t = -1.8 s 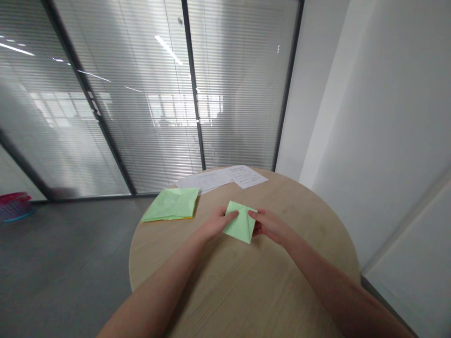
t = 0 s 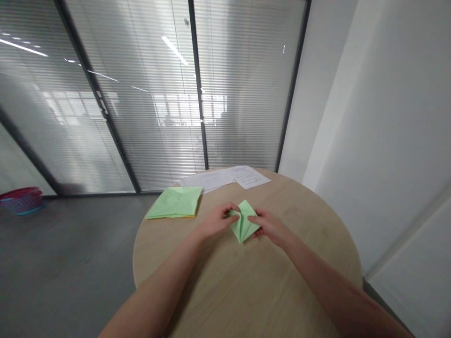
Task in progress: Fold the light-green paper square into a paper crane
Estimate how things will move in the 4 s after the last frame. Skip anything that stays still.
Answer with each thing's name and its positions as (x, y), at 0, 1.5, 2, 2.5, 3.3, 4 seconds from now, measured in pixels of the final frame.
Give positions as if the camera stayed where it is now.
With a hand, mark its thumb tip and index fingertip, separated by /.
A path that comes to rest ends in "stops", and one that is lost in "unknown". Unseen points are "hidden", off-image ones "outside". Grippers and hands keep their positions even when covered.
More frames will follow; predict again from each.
light-green folded origami paper: (245, 222) (250, 214) (256, 206) (248, 211) (247, 218) (245, 225)
left hand: (239, 217)/(241, 214) (250, 222)/(245, 229) (250, 231)/(244, 236) (254, 224)/(249, 225) (244, 215)/(241, 222) (243, 217)/(242, 213)
right hand: (247, 218)/(245, 217) (253, 207)/(251, 210) (260, 202)/(256, 201) (252, 207)/(251, 210) unknown

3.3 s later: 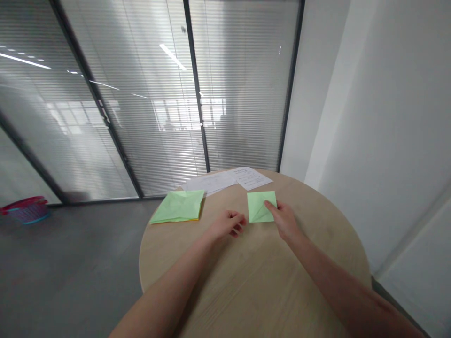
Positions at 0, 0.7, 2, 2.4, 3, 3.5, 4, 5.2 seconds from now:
light-green folded origami paper: (250, 219) (249, 226) (241, 212) (246, 223) (248, 217) (248, 221) (248, 219) (251, 222)
left hand: (247, 216)/(245, 223) (247, 218)/(245, 214) (240, 208)/(241, 209) (244, 217)/(244, 217) (241, 210)/(241, 203) (241, 209)/(241, 211) (242, 209)/(241, 207) (245, 212)/(245, 210)

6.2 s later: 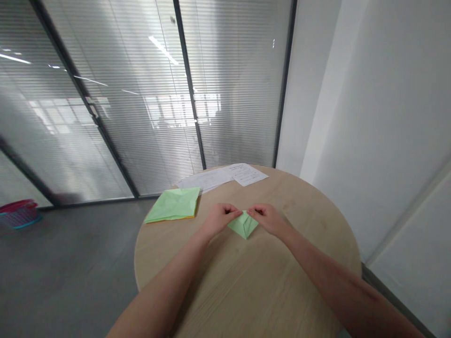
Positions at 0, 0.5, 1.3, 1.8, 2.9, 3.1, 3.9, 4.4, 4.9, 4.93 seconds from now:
light-green folded origami paper: (244, 224) (250, 212) (243, 226) (243, 230) (246, 226) (245, 226) (244, 221) (244, 219) (237, 216) (237, 216)
left hand: (241, 212)/(238, 219) (231, 203)/(230, 208) (239, 213)/(238, 220) (238, 218)/(239, 222) (238, 211)/(234, 221) (238, 211)/(235, 220) (236, 207)/(235, 216) (236, 208)/(238, 207) (229, 205)/(228, 205) (229, 205)/(229, 206)
right hand: (247, 212)/(250, 220) (256, 202)/(255, 207) (247, 212)/(250, 217) (247, 215)/(250, 219) (248, 213)/(252, 219) (249, 213)/(252, 219) (250, 207)/(251, 215) (251, 203)/(250, 212) (248, 211)/(253, 210) (248, 212)/(252, 211)

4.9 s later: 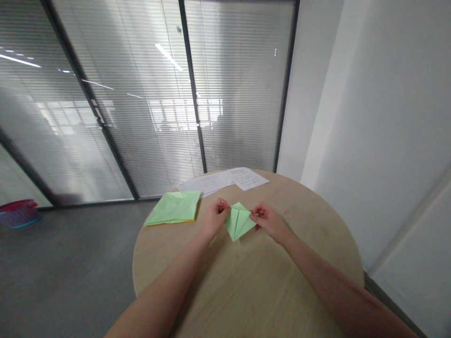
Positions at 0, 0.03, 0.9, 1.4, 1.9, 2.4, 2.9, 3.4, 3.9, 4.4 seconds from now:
left hand: (230, 209)/(229, 209) (230, 209)/(230, 210) (236, 216)/(237, 205) (231, 220)/(239, 204) (230, 219)/(238, 203) (229, 217)/(235, 200) (232, 211)/(236, 202) (235, 208)/(242, 209) (239, 213)/(241, 209) (231, 212)/(236, 211)
right hand: (249, 216)/(254, 215) (249, 217)/(253, 216) (251, 216)/(246, 212) (249, 216)/(250, 210) (249, 221)/(248, 208) (253, 216)/(250, 206) (251, 216)/(251, 209) (251, 212)/(251, 210) (252, 211)/(247, 209) (254, 208)/(248, 204)

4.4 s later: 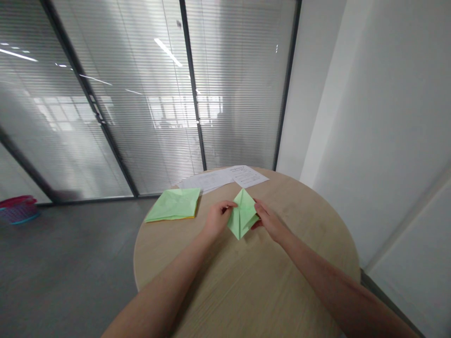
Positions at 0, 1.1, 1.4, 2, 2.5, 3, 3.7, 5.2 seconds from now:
light-green folded origami paper: (242, 215) (241, 213) (243, 217) (243, 219) (245, 221) (243, 235) (242, 238) (242, 210)
left hand: (231, 209)/(236, 208) (238, 216)/(245, 203) (239, 217)/(247, 206) (238, 220)/(246, 204) (240, 213)/(233, 191) (236, 206)/(239, 209) (238, 206)/(236, 213) (239, 207)/(240, 204)
right hand: (254, 205)/(247, 202) (252, 207)/(243, 209) (252, 206)/(244, 208) (248, 210)/(242, 207) (246, 214)/(244, 211) (244, 226)/(247, 225) (243, 229)/(248, 228) (248, 215)/(237, 209)

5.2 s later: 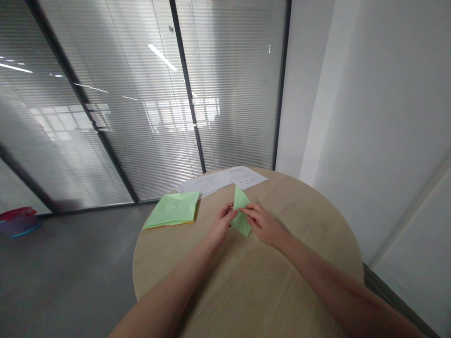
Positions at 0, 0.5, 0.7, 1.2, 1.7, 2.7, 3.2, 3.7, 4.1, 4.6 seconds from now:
light-green folded origami paper: (241, 212) (240, 210) (242, 213) (243, 221) (240, 218) (228, 208) (237, 216) (240, 220) stops
left hand: (238, 209)/(240, 205) (235, 212)/(235, 205) (236, 218)/(238, 207) (242, 217)/(244, 216) (241, 213)/(242, 212) (229, 205)/(229, 203) (238, 213)/(238, 212) (242, 217)/(241, 218) (243, 219)/(242, 221) (243, 219)/(242, 215)
right hand: (247, 217)/(237, 211) (250, 210)/(251, 200) (248, 212)/(251, 212) (248, 216)/(253, 215) (246, 218)/(247, 212) (247, 221)/(245, 205) (248, 213)/(246, 212) (247, 213)/(249, 219) stops

